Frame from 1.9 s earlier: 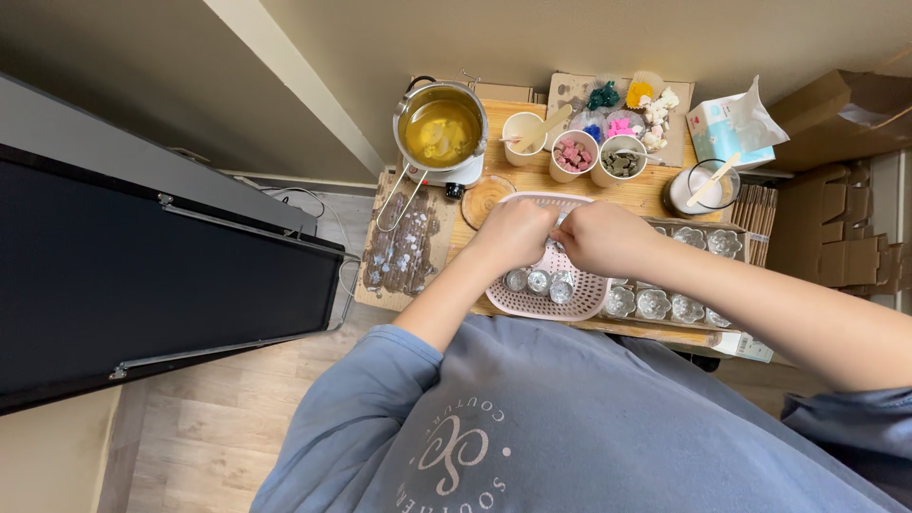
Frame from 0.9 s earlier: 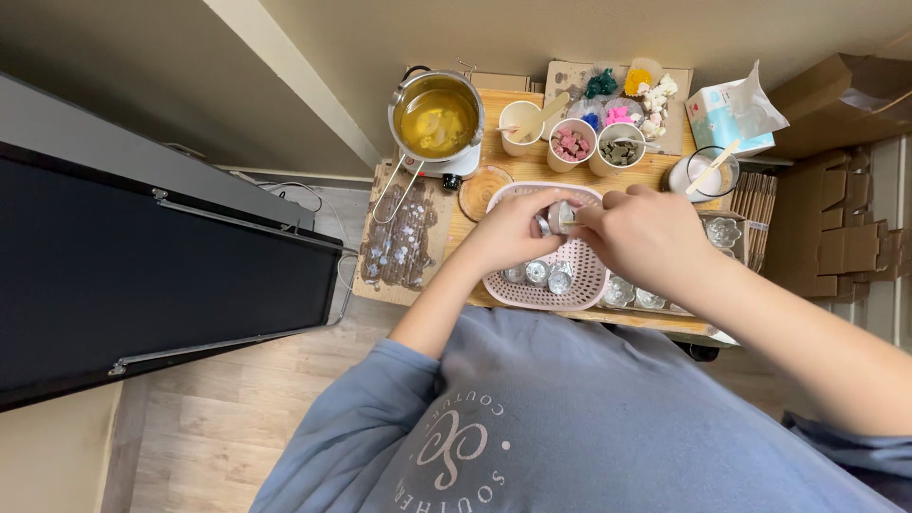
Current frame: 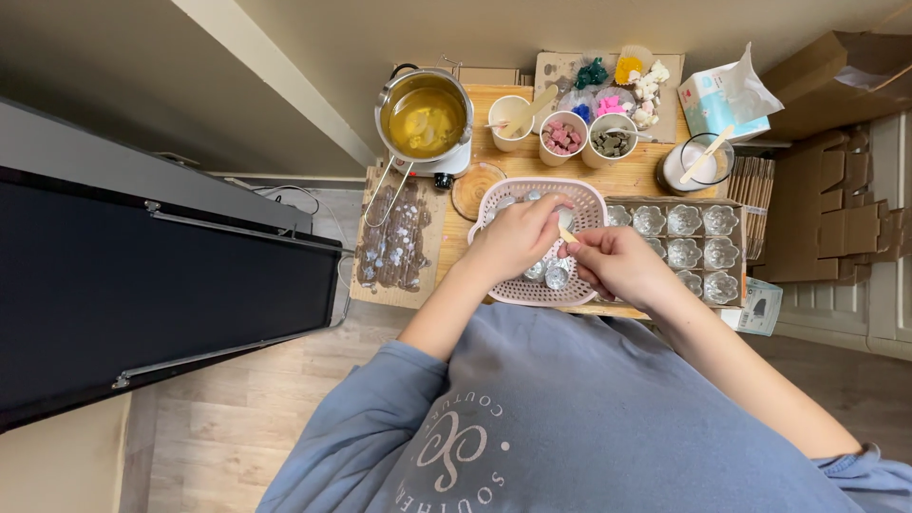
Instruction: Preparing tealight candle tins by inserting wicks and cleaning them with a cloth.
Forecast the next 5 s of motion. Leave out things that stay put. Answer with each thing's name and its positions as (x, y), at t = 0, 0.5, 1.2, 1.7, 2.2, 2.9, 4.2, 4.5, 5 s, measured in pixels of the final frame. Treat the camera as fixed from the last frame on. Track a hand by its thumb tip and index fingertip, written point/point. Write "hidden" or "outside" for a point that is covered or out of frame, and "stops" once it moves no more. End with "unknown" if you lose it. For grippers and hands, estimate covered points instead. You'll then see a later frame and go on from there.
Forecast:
aluminium tealight tin: (563, 219) (563, 226) (559, 220) (550, 233) (547, 237) (563, 234) (564, 233) (560, 234) (555, 230)
white wax disc: (564, 219) (565, 224) (560, 219) (552, 232) (548, 235) (565, 232) (564, 233) (560, 233) (555, 228)
left hand: (557, 223)/(568, 206) (560, 217)/(573, 206) (553, 202)/(576, 205) (554, 203)/(565, 230) (554, 212)/(559, 237) (550, 240)/(558, 218) (555, 244)/(557, 226) (551, 238)/(564, 216) (541, 231)/(568, 211)
right hand: (570, 246)/(565, 265) (573, 250)/(571, 252) (578, 244)/(579, 247) (568, 253)/(572, 257) (566, 257)/(572, 260) (582, 254)/(582, 262) (581, 255)/(583, 259) (578, 257)/(578, 259) (578, 253)/(581, 250)

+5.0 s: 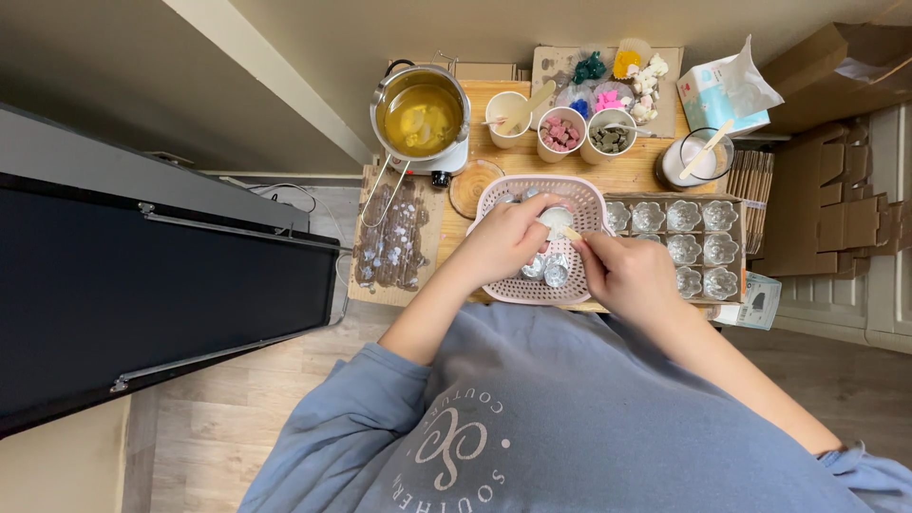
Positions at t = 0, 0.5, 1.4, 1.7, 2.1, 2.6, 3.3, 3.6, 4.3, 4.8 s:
left hand: (541, 224)/(569, 204) (540, 219)/(568, 212) (545, 229)/(560, 208) (540, 233)/(561, 224) (541, 227)/(565, 229) (544, 241)/(576, 214) (555, 249)/(560, 221) (575, 247)/(567, 217) (580, 240)/(572, 220) (578, 236)/(570, 221)
right hand: (578, 246)/(582, 243) (578, 239)/(581, 235) (578, 245)/(585, 246) (579, 251)/(581, 249) (580, 258)/(583, 253) (586, 247)/(594, 246) (582, 237)/(605, 239) (602, 241)/(603, 234) (608, 259)/(604, 240) (599, 257)/(600, 237)

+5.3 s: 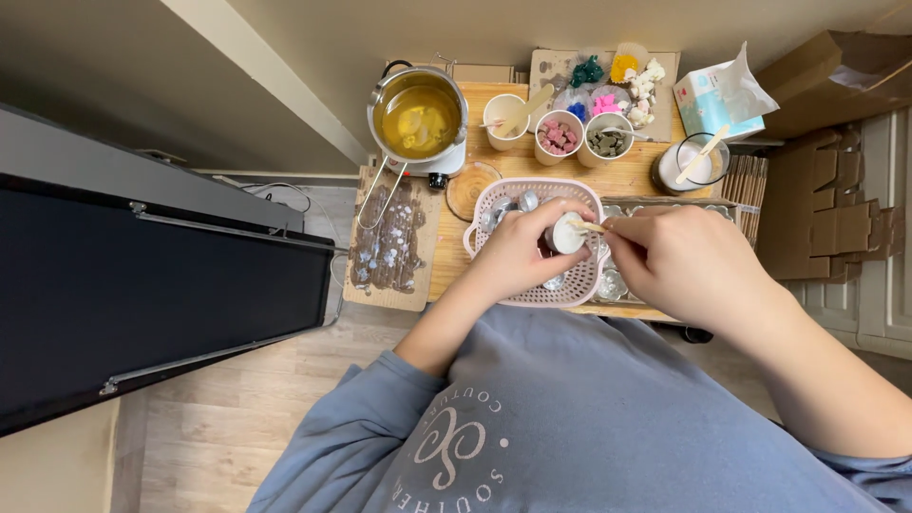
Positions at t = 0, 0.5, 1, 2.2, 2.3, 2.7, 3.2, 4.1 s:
aluminium tealight tin: (564, 235) (569, 253) (556, 247) (555, 252) (555, 253) (557, 247) (545, 234) (535, 241)
small wooden craft stick: (590, 228) (584, 242) (568, 239) (560, 249) (561, 247) (564, 245) (562, 248) hidden
white wax disc: (569, 234) (571, 253) hidden (555, 252) (555, 253) (559, 244) (547, 234) hidden
left hand: (582, 251)/(588, 212) (569, 263)/(589, 223) (563, 247)/(563, 223) (552, 277)/(562, 270) (560, 280)/(572, 258) (559, 217)/(574, 238) (534, 209)/(555, 222) (527, 226)/(532, 224)
right hand: (609, 245)/(607, 234) (603, 253)/(607, 251) (582, 249)/(593, 259) (573, 264)/(587, 259) (577, 258)/(584, 253) (574, 255)/(583, 253) (576, 263)/(583, 269) (541, 265)/(548, 270)

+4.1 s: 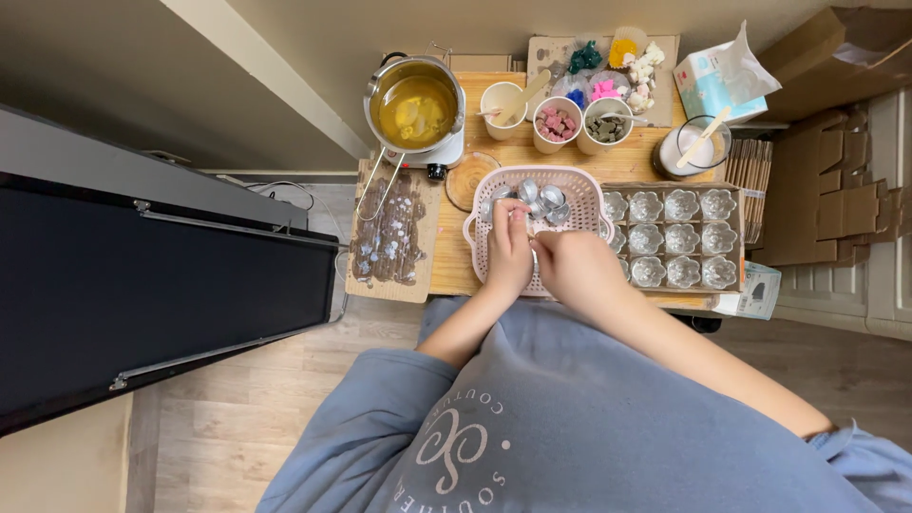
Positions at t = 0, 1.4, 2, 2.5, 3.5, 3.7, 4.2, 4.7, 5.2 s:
aluminium tealight tin: (529, 227) (531, 246) (536, 246) (530, 242) (474, 203) (463, 198) (430, 201) (370, 209) (348, 107)
small wooden craft stick: hidden (544, 262) (544, 257) (519, 234) (457, 180) (443, 175) (420, 80) (406, 79) (404, 51)
white wax disc: hidden (532, 245) (536, 246) (532, 239) (470, 200) (458, 194) (427, 106) (419, 93) (403, 95)
left hand: (520, 212)/(526, 210) (516, 235)/(536, 238) (517, 231)/(541, 236) (516, 222)/(541, 232) (459, 187)/(477, 196) (450, 181)/(471, 187) (409, 183)/(438, 188) (345, 204)/(370, 196) (325, 112)/(343, 86)
right hand: (535, 250)/(542, 254) (545, 265)/(553, 285) (547, 266)/(561, 279) (545, 254)/(560, 264) (470, 191)/(473, 182) (460, 187)/(456, 176) (427, 103)/(441, 94) (426, 84)/(424, 79) (421, 41)/(440, 53)

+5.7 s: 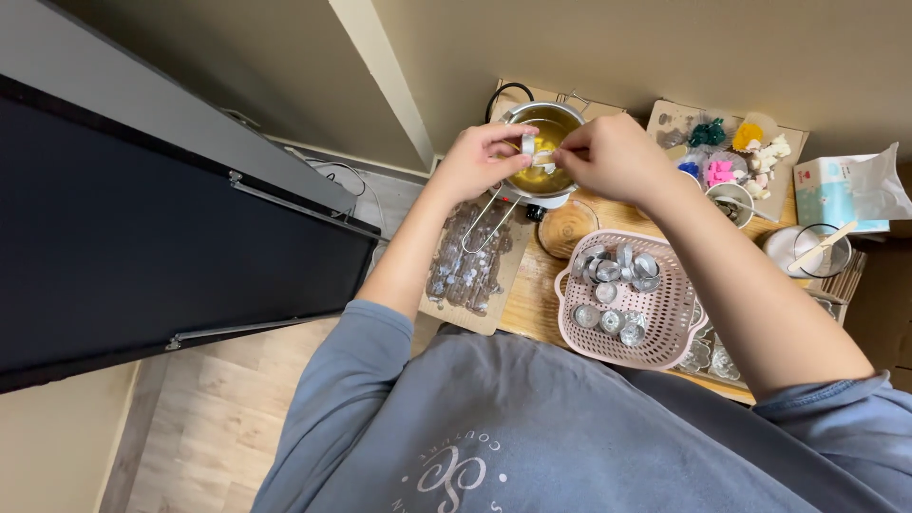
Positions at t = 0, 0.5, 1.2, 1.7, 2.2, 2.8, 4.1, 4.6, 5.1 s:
aluminium tealight tin: (527, 145) (531, 151) (526, 145) (528, 145) (533, 142) (530, 142) (580, 267) (599, 319) (693, 324)
small wooden craft stick: (546, 158) (554, 150) (565, 139) (558, 143) (570, 153) (571, 142) (623, 182) stops
left hand: (528, 159)/(537, 128) (537, 167)/(536, 140) (520, 168)/(534, 120) (525, 157)/(529, 131) (525, 154)/(530, 132) (532, 156)/(531, 125) (581, 288)/(580, 248) (596, 337)/(605, 307) (688, 347)/(694, 309)
right hand: (559, 158)/(564, 156) (554, 158)/(561, 161) (591, 146)/(594, 142) (579, 149)/(587, 151) (592, 163)/(603, 169) (595, 161)/(601, 157) (638, 186)/(650, 191) (675, 229)/(683, 213) outside

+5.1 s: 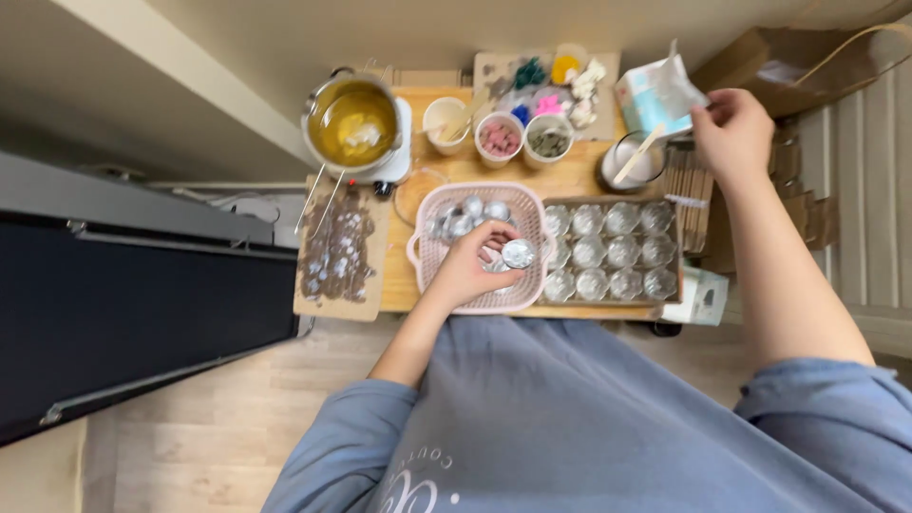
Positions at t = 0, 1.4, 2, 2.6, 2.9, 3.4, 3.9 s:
aluminium tealight tin: (517, 254) hidden (639, 111) (640, 115) (633, 96) (622, 61) (610, 23)
blue and white tissue pack: (656, 100) (647, 106) (682, 70) (625, 74) (634, 92) (639, 94) (654, 73)
white paper tissue: (681, 86) (657, 83) (690, 49) (670, 57) (741, 35) (672, 100) (714, 85)
left hand: (519, 276)/(514, 239) (651, 134)/(645, 106) (646, 125)/(637, 103) (644, 127)/(641, 103) (644, 92)/(630, 71) (650, 54)/(639, 45) (615, 43)/(606, 10)
right hand: (695, 110)/(710, 100) (677, 68)/(682, 83) (717, 22)/(717, 45) (724, 1)/(722, 22) outside/(791, 6) (707, 87)/(686, 89) (761, 61)/(739, 56)

